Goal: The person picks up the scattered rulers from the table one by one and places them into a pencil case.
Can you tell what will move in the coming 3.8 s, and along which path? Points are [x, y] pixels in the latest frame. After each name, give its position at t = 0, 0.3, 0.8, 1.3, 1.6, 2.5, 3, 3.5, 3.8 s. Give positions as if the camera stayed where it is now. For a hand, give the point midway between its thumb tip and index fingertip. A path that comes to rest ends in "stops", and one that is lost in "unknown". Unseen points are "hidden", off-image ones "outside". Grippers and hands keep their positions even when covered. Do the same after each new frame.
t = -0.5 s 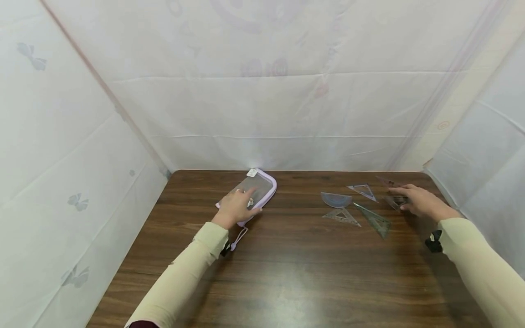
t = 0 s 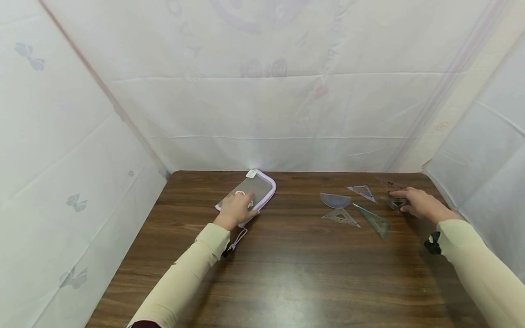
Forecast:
clear straight ruler: [397, 202] [397, 203] [397, 202] [399, 201] [403, 203] [413, 207] [412, 203] [407, 195] [402, 190]
left hand: [249, 204] [247, 208] [247, 209] [244, 204] [243, 204] [238, 202] stops
right hand: [392, 203] [392, 204] [392, 204] [396, 204] [402, 201] [413, 196] [410, 192] [400, 181] [396, 178]

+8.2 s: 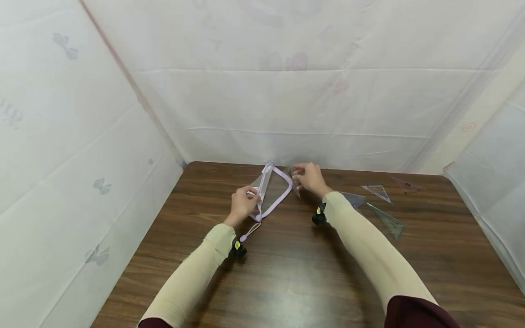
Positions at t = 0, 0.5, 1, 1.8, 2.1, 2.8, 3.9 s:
clear straight ruler: [294, 183] [283, 184] [275, 187] [269, 190] stops
right hand: [287, 172] [278, 172] [272, 175] [264, 181] [264, 181] [266, 177] [272, 172]

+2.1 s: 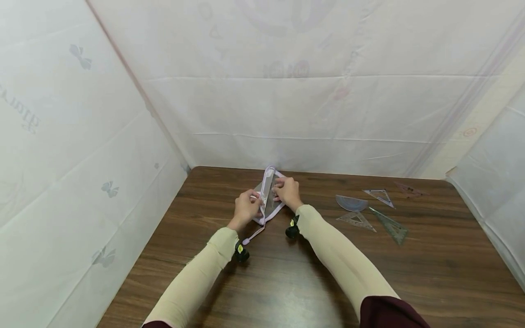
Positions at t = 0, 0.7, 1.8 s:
right hand: [267, 185] [268, 181] [274, 176]

